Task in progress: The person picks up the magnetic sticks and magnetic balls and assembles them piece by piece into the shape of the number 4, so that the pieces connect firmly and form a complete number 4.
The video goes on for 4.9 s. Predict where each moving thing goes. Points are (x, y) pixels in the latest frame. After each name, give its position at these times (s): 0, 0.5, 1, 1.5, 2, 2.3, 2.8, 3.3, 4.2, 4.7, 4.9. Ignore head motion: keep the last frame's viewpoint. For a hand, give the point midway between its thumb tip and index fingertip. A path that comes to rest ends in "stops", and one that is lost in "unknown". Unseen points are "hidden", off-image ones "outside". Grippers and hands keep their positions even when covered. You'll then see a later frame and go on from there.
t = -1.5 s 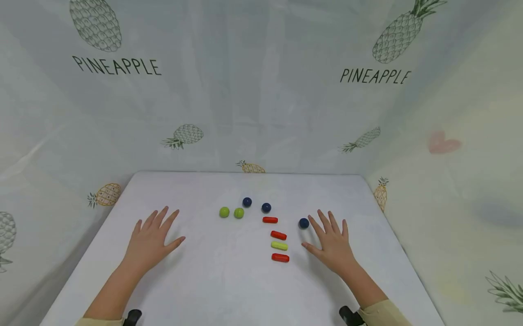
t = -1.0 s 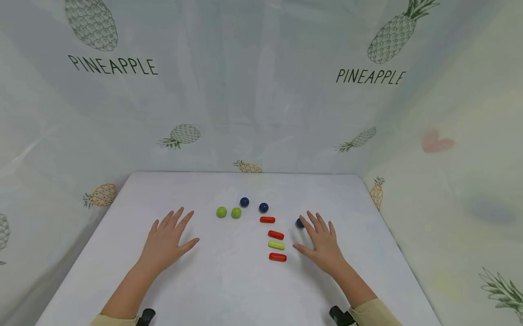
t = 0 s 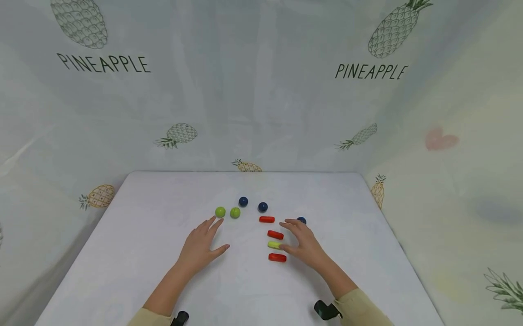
lime green magnetic stick: (275, 245) (275, 245) (275, 245) (276, 245) (275, 244) (274, 244) (269, 240) (259, 237) (242, 234) (234, 232) (230, 232)
left hand: (225, 236) (237, 241) (247, 245) (255, 252) (255, 253) (253, 251) (247, 244) (236, 237) (217, 222) (215, 216) (215, 214)
right hand: (281, 239) (276, 245) (273, 248) (274, 251) (274, 251) (272, 249) (267, 243) (257, 240) (240, 237) (232, 233) (229, 232)

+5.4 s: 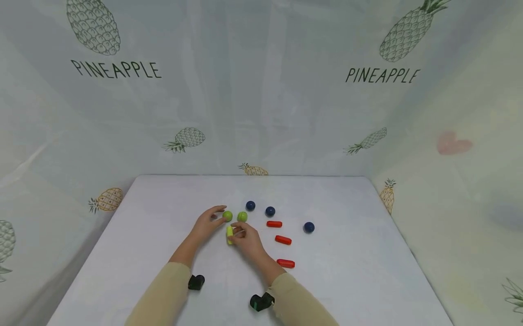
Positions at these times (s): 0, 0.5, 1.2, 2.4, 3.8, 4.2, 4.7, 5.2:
right hand: (229, 235) (225, 232) (226, 232) (225, 231) (238, 222) (241, 221) stops

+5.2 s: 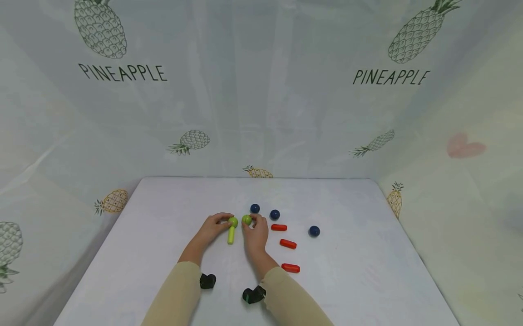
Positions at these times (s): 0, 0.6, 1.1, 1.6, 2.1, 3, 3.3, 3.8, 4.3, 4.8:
green magnetic ball: (247, 220) (247, 221) (248, 224) (246, 229) (243, 234) (237, 240) (236, 242) (234, 245) (233, 248) (232, 248)
right hand: (246, 221) (246, 222) (246, 225) (244, 229) (242, 236) (235, 244) (233, 246) (233, 248) (232, 251) (231, 252)

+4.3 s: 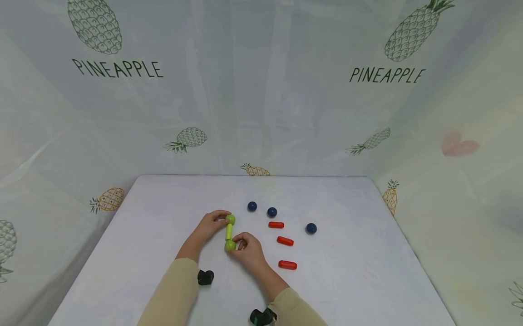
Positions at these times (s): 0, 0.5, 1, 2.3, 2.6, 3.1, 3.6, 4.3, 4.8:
left hand: (229, 219) (229, 219) (230, 219) (225, 225) (225, 231) (228, 238) (230, 244) stops
right hand: (229, 249) (228, 250) (227, 249) (237, 250) (244, 251) (254, 252) (264, 254) (279, 259) (281, 265)

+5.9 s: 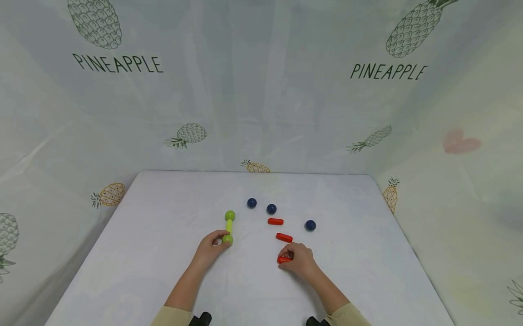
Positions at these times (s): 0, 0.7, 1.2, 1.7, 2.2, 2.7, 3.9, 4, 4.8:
red magnetic stick: (284, 260) (281, 254) (274, 249) (262, 246) (254, 244) (249, 244) (243, 246) stops
right hand: (280, 266) (276, 260) (268, 254) (257, 250) (249, 248) (243, 249) (238, 253) (238, 253) (248, 246)

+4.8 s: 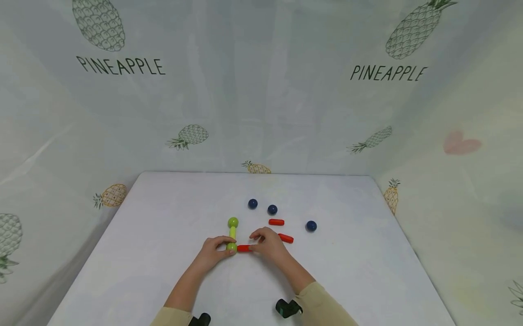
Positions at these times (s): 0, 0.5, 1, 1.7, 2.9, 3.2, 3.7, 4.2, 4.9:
dark blue magnetic ball: (311, 226) (311, 226) (311, 226) hidden (312, 225) (311, 225) (312, 224) (307, 224) (297, 225)
right hand: (249, 246) (265, 238) (283, 234) (301, 230) (313, 228) (312, 228) (313, 228) (308, 227) (297, 225)

